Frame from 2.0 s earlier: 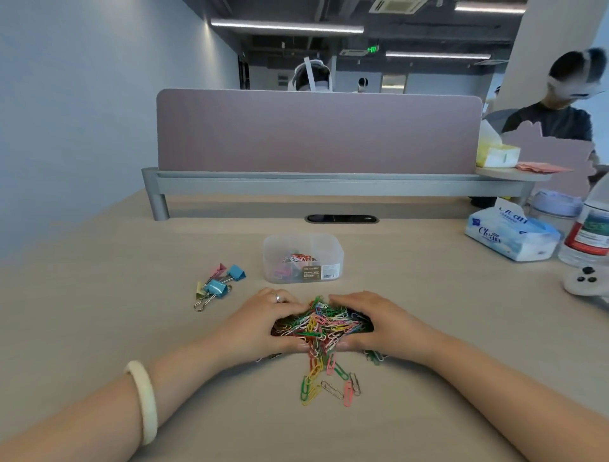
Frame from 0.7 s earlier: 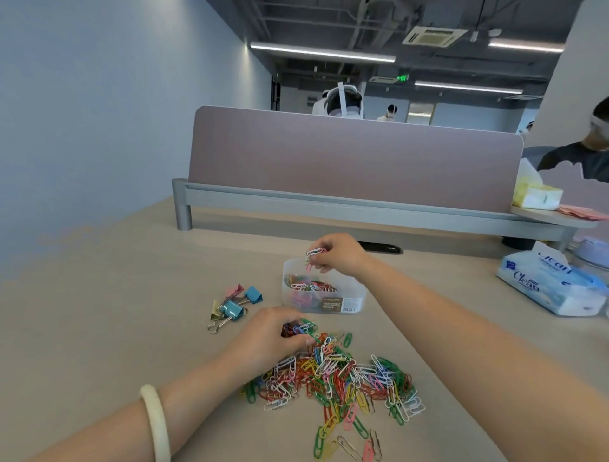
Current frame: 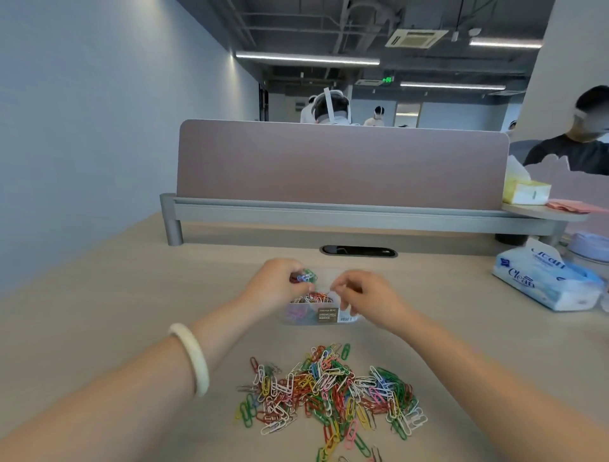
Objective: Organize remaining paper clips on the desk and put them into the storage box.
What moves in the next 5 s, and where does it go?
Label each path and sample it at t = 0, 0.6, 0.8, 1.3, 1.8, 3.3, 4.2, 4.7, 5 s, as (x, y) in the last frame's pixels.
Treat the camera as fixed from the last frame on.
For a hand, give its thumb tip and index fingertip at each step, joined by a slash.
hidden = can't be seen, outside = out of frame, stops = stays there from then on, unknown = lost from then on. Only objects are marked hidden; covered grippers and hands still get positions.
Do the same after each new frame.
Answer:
pile of colorful paper clips: (328, 392) (328, 392) (328, 392) (319, 383) (330, 381) (330, 390) (330, 390) (328, 391) (338, 399)
left hand: (313, 285)/(304, 287) (311, 271)/(312, 267) (307, 266)/(309, 277) (314, 414)/(318, 344) (318, 373)/(319, 355) (298, 295)/(306, 293) (286, 344)/(294, 338) (302, 454)/(309, 341) (337, 376)/(336, 329)
right hand: (337, 285)/(331, 290) (341, 332)/(333, 332) (336, 340)/(328, 329) (326, 399)/(315, 336) (329, 368)/(319, 353) (339, 348)/(331, 346) (315, 267)/(302, 263) (360, 378)/(346, 337) (341, 358)/(330, 325)

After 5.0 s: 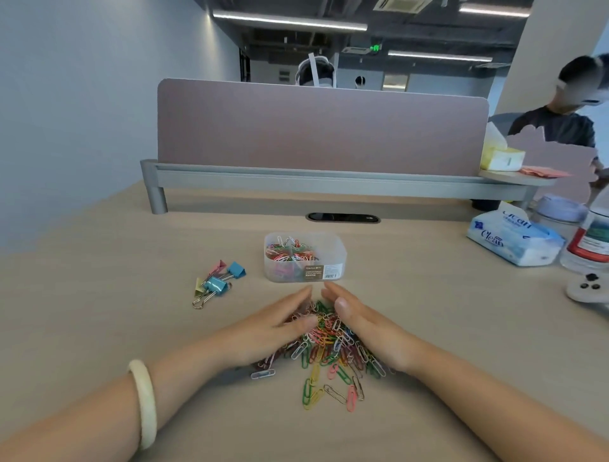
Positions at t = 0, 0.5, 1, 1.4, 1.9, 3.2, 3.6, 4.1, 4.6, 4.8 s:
pile of colorful paper clips: (324, 338) (310, 336) (311, 325) (306, 322) (310, 327) (310, 327) (310, 327) (310, 327) (307, 326) (313, 324)
left hand: (323, 318)/(321, 281) (316, 370)/(308, 289) (311, 345)/(312, 300) (299, 312)/(300, 298) (289, 277)/(289, 270) (281, 299)/(286, 286) (294, 353)/(303, 295) (294, 350)/(303, 298) (304, 363)/(293, 287) (324, 338)/(314, 286)
right hand: (326, 301)/(316, 277) (308, 362)/(311, 286) (317, 346)/(310, 305) (312, 314)/(306, 303) (315, 307)/(316, 305) (311, 285)/(314, 290) (286, 231)/(287, 227) (308, 237)/(293, 234) (322, 311)/(318, 279) (312, 293)/(304, 277)

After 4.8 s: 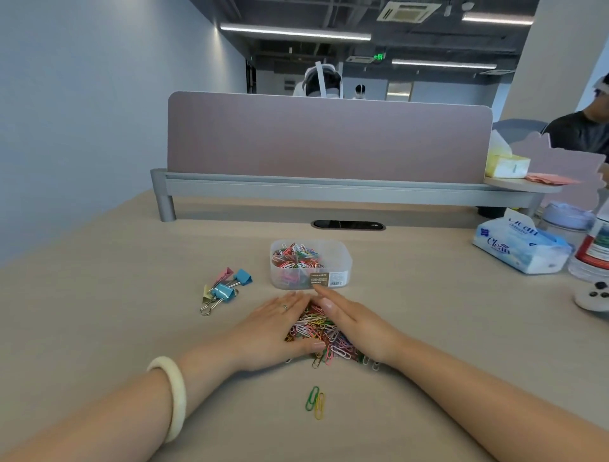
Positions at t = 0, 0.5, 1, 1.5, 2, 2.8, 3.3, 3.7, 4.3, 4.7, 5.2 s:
pile of colorful paper clips: (319, 331) (307, 338) (313, 340) (312, 340) (315, 323) (310, 335) stops
left hand: (330, 346)/(320, 294) (275, 403)/(296, 299) (270, 367)/(283, 304) (295, 364)/(301, 292) (317, 332)/(322, 309) (298, 314)/(300, 305) (300, 310)/(303, 301) (303, 313)/(308, 302) (297, 237)/(286, 242) (295, 251)/(287, 241) (291, 262)/(293, 258)
right hand: (318, 301)/(310, 284) (325, 410)/(324, 297) (345, 365)/(346, 287) (341, 366)/(344, 288) (318, 334)/(312, 318) (313, 277)/(310, 276) (296, 245)/(296, 240) (318, 244)/(301, 252) (333, 311)/(321, 310) (337, 311)/(323, 307) (338, 310)/(326, 299)

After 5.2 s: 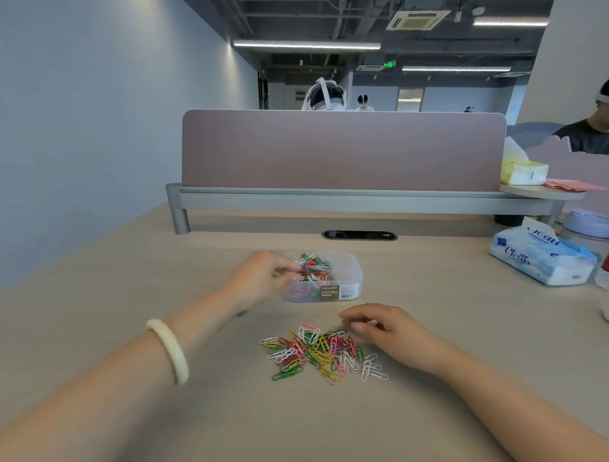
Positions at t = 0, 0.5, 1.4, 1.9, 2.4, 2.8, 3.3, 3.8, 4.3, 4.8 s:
left hand: (300, 275)/(303, 271) (324, 377)/(320, 313) (316, 351)/(319, 328) (309, 337)/(310, 328) (308, 329)/(307, 327) (307, 331)/(304, 328) (303, 309)/(300, 312) (311, 264)/(305, 259) (299, 271)/(304, 270) (276, 292)/(281, 294)
right hand: (349, 324)/(336, 312) (329, 376)/(329, 313) (321, 347)/(315, 332) (330, 339)/(327, 335) (305, 261)/(320, 266) (312, 267)/(306, 262) (340, 275)/(325, 276) (341, 327)/(329, 326) (340, 328)/(328, 328) (348, 322)/(333, 326)

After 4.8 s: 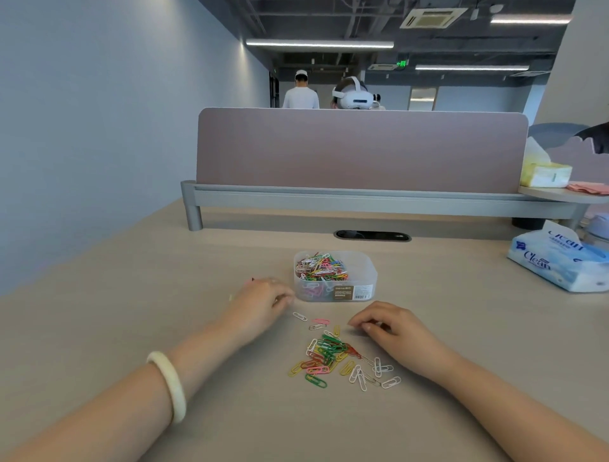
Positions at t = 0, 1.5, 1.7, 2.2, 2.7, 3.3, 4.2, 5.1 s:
pile of colorful paper clips: (329, 355) (332, 339) (329, 337) (330, 330) (343, 346) stops
left hand: (290, 291)/(294, 293) (337, 355)/(340, 328) (339, 344)/(339, 330) (334, 328)/(331, 325) (319, 280)/(312, 282) (315, 254)/(313, 243) (316, 256)/(321, 255) (313, 313)/(317, 292)
right hand: (362, 323)/(348, 327) (332, 353)/(325, 322) (335, 343)/(327, 331) (338, 330)/(337, 329) (343, 274)/(346, 274) (331, 259)/(321, 254) (336, 260)/(321, 259) (347, 306)/(341, 293)

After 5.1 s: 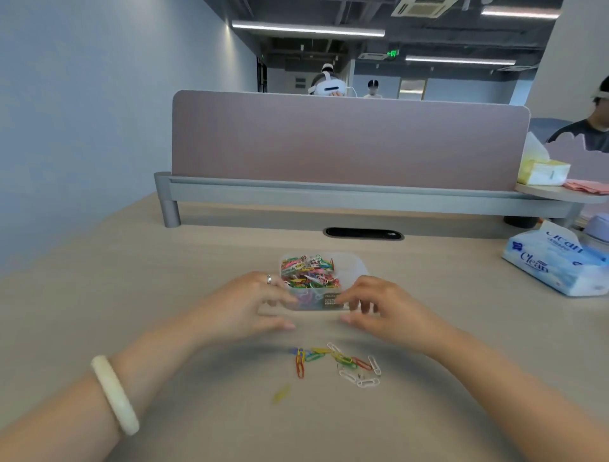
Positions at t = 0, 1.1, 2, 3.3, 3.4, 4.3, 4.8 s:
pile of colorful paper clips: (335, 362) (320, 353) (339, 373) (339, 373) (339, 373) (331, 369) (330, 367)
left hand: (300, 330)/(305, 302) (325, 354)/(323, 344) (309, 336)/(310, 330) (301, 273)/(299, 276) (302, 268)/(304, 268) (334, 376)/(322, 357) (321, 360)/(315, 353)
right hand: (339, 318)/(331, 303) (324, 353)/(317, 344) (324, 266)/(328, 272) (344, 347)/(342, 338) (349, 368)/(343, 342) (338, 367)/(333, 354) (342, 363)/(343, 361)

